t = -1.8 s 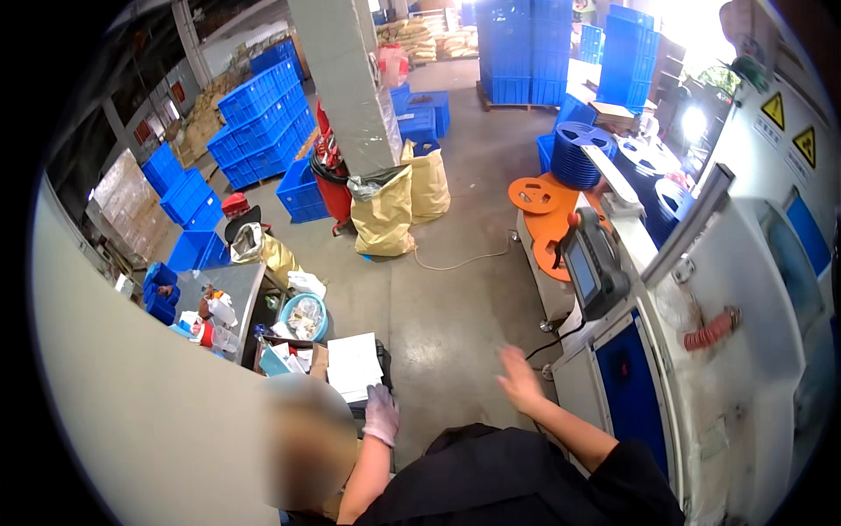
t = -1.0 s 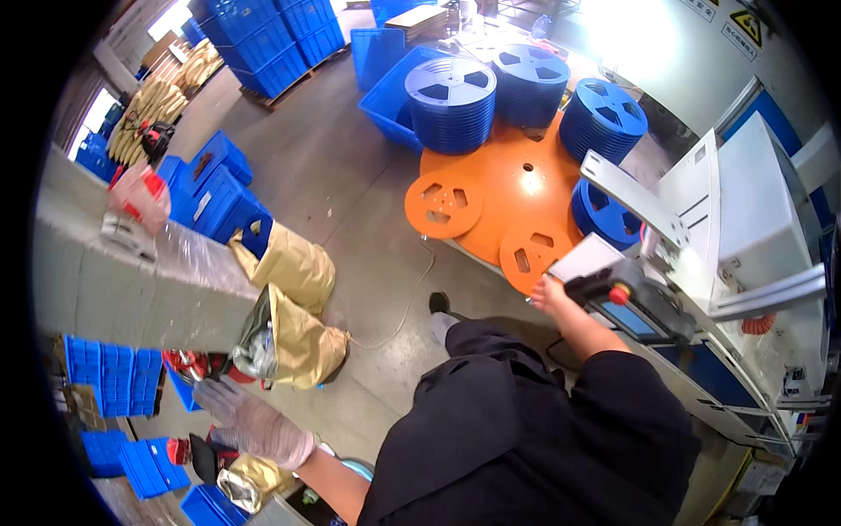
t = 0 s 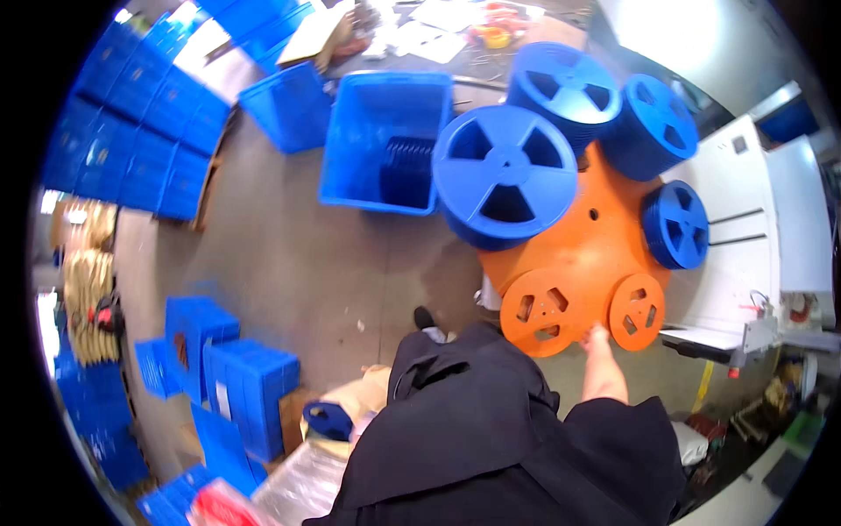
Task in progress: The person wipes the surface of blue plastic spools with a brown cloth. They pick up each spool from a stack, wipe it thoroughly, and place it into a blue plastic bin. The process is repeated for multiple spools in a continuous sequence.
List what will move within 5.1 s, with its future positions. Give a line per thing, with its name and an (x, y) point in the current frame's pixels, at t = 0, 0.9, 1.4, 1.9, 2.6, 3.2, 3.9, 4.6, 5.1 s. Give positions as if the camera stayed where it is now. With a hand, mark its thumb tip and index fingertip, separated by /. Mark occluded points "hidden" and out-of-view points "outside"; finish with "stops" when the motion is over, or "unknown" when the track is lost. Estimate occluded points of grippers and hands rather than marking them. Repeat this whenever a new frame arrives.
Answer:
brown cloth: (599, 207) (571, 190) (591, 274) (358, 87) (344, 136) (330, 143) (291, 132) (333, 135) (300, 125)
stack of blue spools: (505, 171) (505, 171) (505, 171) (505, 171) (505, 171) (505, 171) (505, 171) (510, 182) (515, 205)
left hand: (345, 402)/(339, 398) (328, 292)/(327, 290) (359, 216)/(362, 211) (349, 100)/(375, 102) (315, 172)/(328, 147) (327, 159)/(332, 141) (311, 108)/(327, 112) (370, 150)/(368, 156) (340, 143)/(341, 148)
right hand: (593, 320)/(588, 321) (561, 189)/(564, 185) (597, 298)/(592, 300) (331, 143)/(334, 117) (353, 118)/(355, 115) (329, 127)/(332, 124) (322, 123)/(331, 116) (434, 143)/(450, 162) (452, 168)/(468, 179)

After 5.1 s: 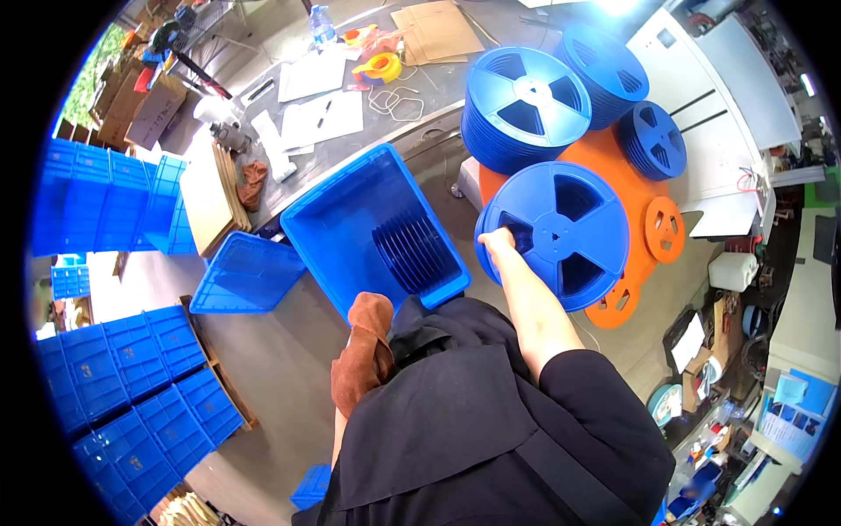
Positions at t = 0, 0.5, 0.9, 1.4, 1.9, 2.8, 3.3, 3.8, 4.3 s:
brown cloth: (364, 352) (301, 354) (283, 337) (334, 383) (345, 358) (299, 369) (305, 365) (374, 313) (386, 286)
stack of blue spools: (557, 235) (606, 264) (477, 306) (397, 337) (456, 344) (461, 353) (468, 355) (449, 369) (433, 371)
blue plastic spool: hidden hidden (373, 339) (291, 371) (362, 372) (307, 314) (315, 313) (363, 283) hidden
left hand: (379, 308)/(381, 308) (313, 339)/(317, 328) (288, 320)/(295, 309) (346, 394)/(339, 359) (354, 371)/(358, 353) (281, 351)/(291, 340) (285, 349)/(299, 339) (365, 295)/(366, 292) (383, 276)/(386, 272)
right hand: (478, 236)/(494, 233) (531, 260)/(541, 250) (499, 422)/(500, 382) (384, 437)/(389, 412) (466, 440)/(466, 410) (478, 398)/(467, 365) (486, 405)/(479, 374) (453, 406)/(451, 383) (465, 382)/(451, 379)

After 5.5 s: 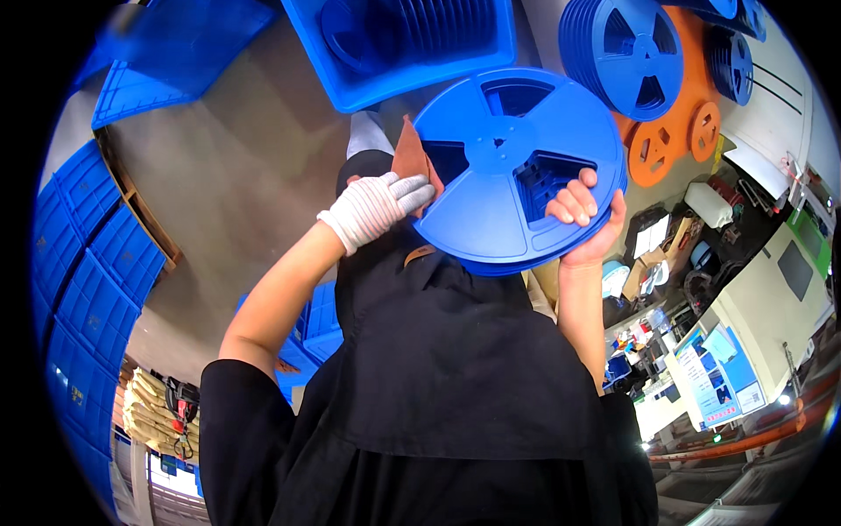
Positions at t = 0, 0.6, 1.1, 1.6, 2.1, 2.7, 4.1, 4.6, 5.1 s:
brown cloth: (413, 160) (333, 212) (317, 162) (380, 80) (390, 32) (428, 163) (375, 159) (379, 97) (434, 32)
stack of blue spools: (515, 171) (522, 171) (509, 161) (491, 136) (510, 109) (528, 162) (544, 186) (542, 173) (531, 169)
blue plastic spool: (513, 163) (367, 108) (345, 75) (383, 29) hidden hidden hidden hidden hidden
blue plastic spool: hidden (515, 162) (502, 152) (482, 130) (509, 106) (526, 158) (424, 70) (431, 28) outside
blue plastic spool: hidden hidden hidden hidden hidden hidden (539, 177) (537, 164) (523, 160)
left hand: (400, 208)/(427, 190) (310, 201)/(318, 180) (301, 147)/(304, 135) (378, 54)/(377, 48) (392, 87)/(402, 48) (435, 216)/(460, 184) (345, 147)/(351, 133) (354, 80)/(358, 65) (436, 19)/(435, 14)
right hand: (622, 195)/(595, 181) (595, 188)/(570, 172) (576, 180)/(551, 167) (550, 167)/(527, 159) (632, 182)/(599, 181) (644, 211)/(614, 210) (604, 203)/(583, 186) (595, 205)/(574, 187) (575, 214)/(553, 203)

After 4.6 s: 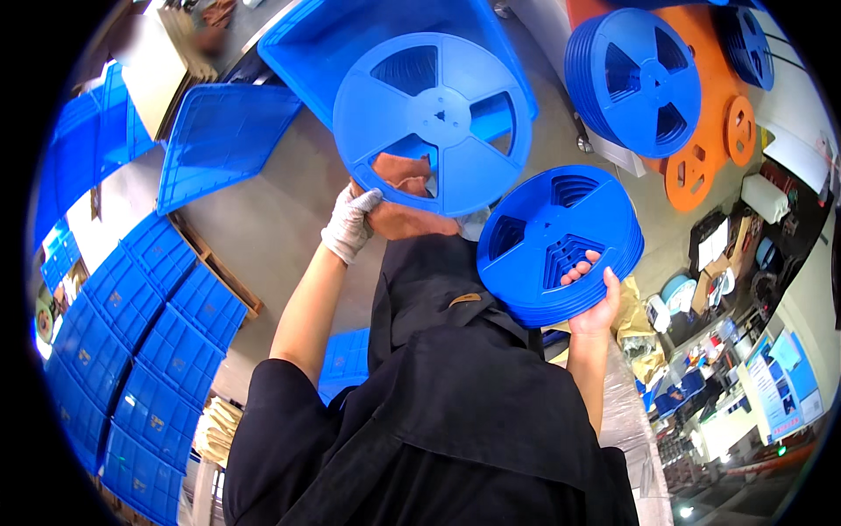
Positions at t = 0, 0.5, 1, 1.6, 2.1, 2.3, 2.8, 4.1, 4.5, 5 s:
brown cloth: (405, 200) (446, 110) (487, 220) (461, 226) (533, 210) (484, 197) (470, 238) (393, 149) (441, 95) (404, 129)
stack of blue spools: (559, 245) (546, 245) (565, 240) (556, 249) (532, 260) (541, 276) (550, 259) (563, 248) (563, 254) (578, 229)
blue plastic spool: (434, 122) (454, 64) hidden hidden hidden hidden hidden hidden hidden hidden
blue plastic spool: (553, 237) (538, 237) (566, 235) (556, 243) (533, 257) (538, 272) (548, 254) (415, 103) (462, 64) hidden
blue plastic spool: hidden hidden hidden hidden hidden hidden hidden (554, 242) (554, 248) (578, 229)
left hand: (379, 192)/(381, 170) (443, 98)/(441, 89) (447, 271)/(481, 249) (444, 273)/(469, 264) (568, 291)/(596, 251) (518, 248)/(534, 216) (455, 280)/(475, 267) (373, 163)/(375, 149) (450, 88)/(451, 77) (403, 149)/(397, 123)
right hand: (610, 269)/(590, 253) (590, 282)/(569, 274) (660, 312)/(629, 313) (670, 305)/(636, 302) (643, 332)/(600, 332) (644, 328)/(600, 330) (668, 294)/(634, 297) (609, 270)/(586, 268) (607, 288)/(580, 283) (670, 331)/(641, 326)

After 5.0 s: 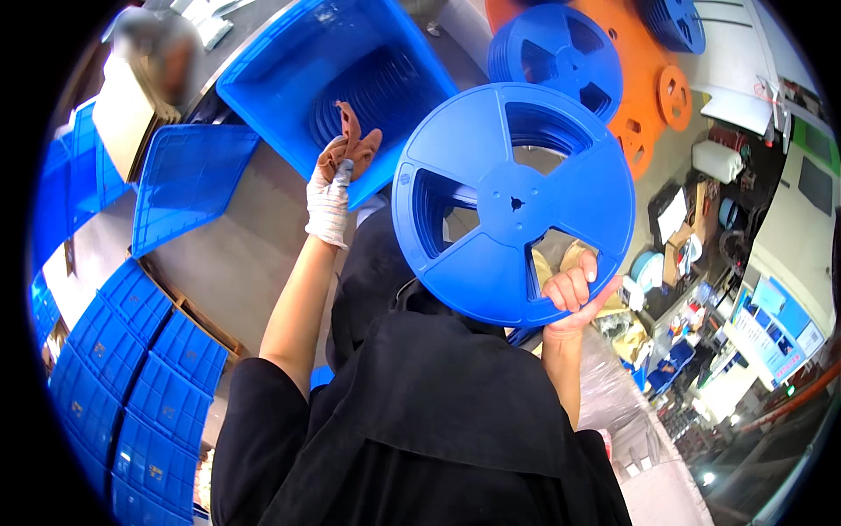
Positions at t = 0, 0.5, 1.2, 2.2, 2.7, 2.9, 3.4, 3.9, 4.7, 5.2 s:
brown cloth: (350, 145) (339, 149) (354, 229) (318, 271) (362, 164) (411, 121) (327, 128) (379, 197) (325, 267) (305, 253)
stack of blue spools: (514, 204) (477, 218) (478, 225) (518, 232) (522, 239) (518, 254) (516, 190) (460, 226) (547, 213) (540, 200)
blue plastic spool: (514, 204) (477, 220) (475, 218) (361, 150) (374, 92) (404, 76) hidden hidden hidden hidden
blue plastic spool: hidden hidden hidden (513, 226) (518, 235) (515, 248) (515, 188) (461, 219) (352, 164) (328, 150)
left hand: (351, 162)/(343, 141) (376, 208)/(372, 159) (363, 269)/(392, 249) (295, 239)/(305, 215) (356, 132)/(358, 124) (409, 94)/(407, 96) (335, 136)/(336, 119) (386, 238)/(390, 197) (295, 250)/(311, 230) (277, 245)/(290, 220)
right hand: (624, 277)/(593, 278) (626, 302)/(584, 308) (622, 264)/(577, 268) (598, 243)/(570, 233) (591, 272)/(565, 257) (586, 284)/(561, 270) (625, 264)/(589, 257) (601, 256)/(555, 263) (621, 221)/(581, 200) (652, 269)/(619, 223)

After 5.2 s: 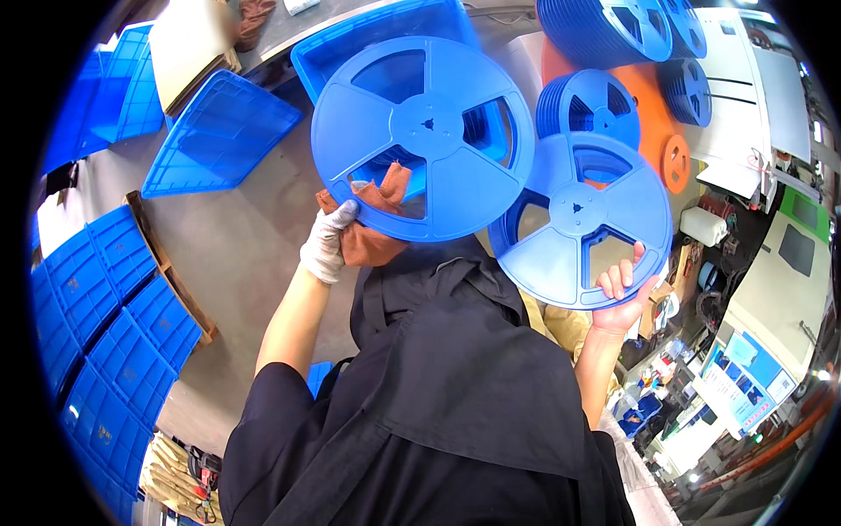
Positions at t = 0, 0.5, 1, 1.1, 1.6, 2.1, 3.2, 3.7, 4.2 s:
brown cloth: (372, 221) (359, 195) (443, 114) (449, 113) (457, 143) (552, 226) (385, 279) (380, 257) (407, 157)
stack of blue spools: (581, 220) (553, 240) (537, 270) (530, 276) (541, 247) (516, 227) (600, 251) (589, 239) (565, 249)
blue plastic spool: (423, 135) (375, 136) (455, 76) (459, 76) (476, 99) hidden hidden hidden hidden
blue plastic spool: (580, 216) (552, 236) (535, 267) (528, 273) (536, 243) (516, 226) (448, 198) (433, 171) (439, 104)
left hand: (351, 204)/(362, 188) (355, 177)/(353, 168) (446, 97)/(444, 94) (449, 94)/(447, 91) (459, 139)/(458, 135) (572, 278)/(592, 248) (371, 267)/(379, 240) (367, 238)/(371, 221) (409, 140)/(404, 136)
right hand: (661, 279)/(638, 243) (630, 277)/(607, 250) (597, 316)/(579, 289) (589, 320)/(571, 295) (597, 289)/(575, 264) (613, 282)/(587, 261) (622, 260)/(607, 245) (650, 280)/(631, 261) (606, 285)/(586, 272)

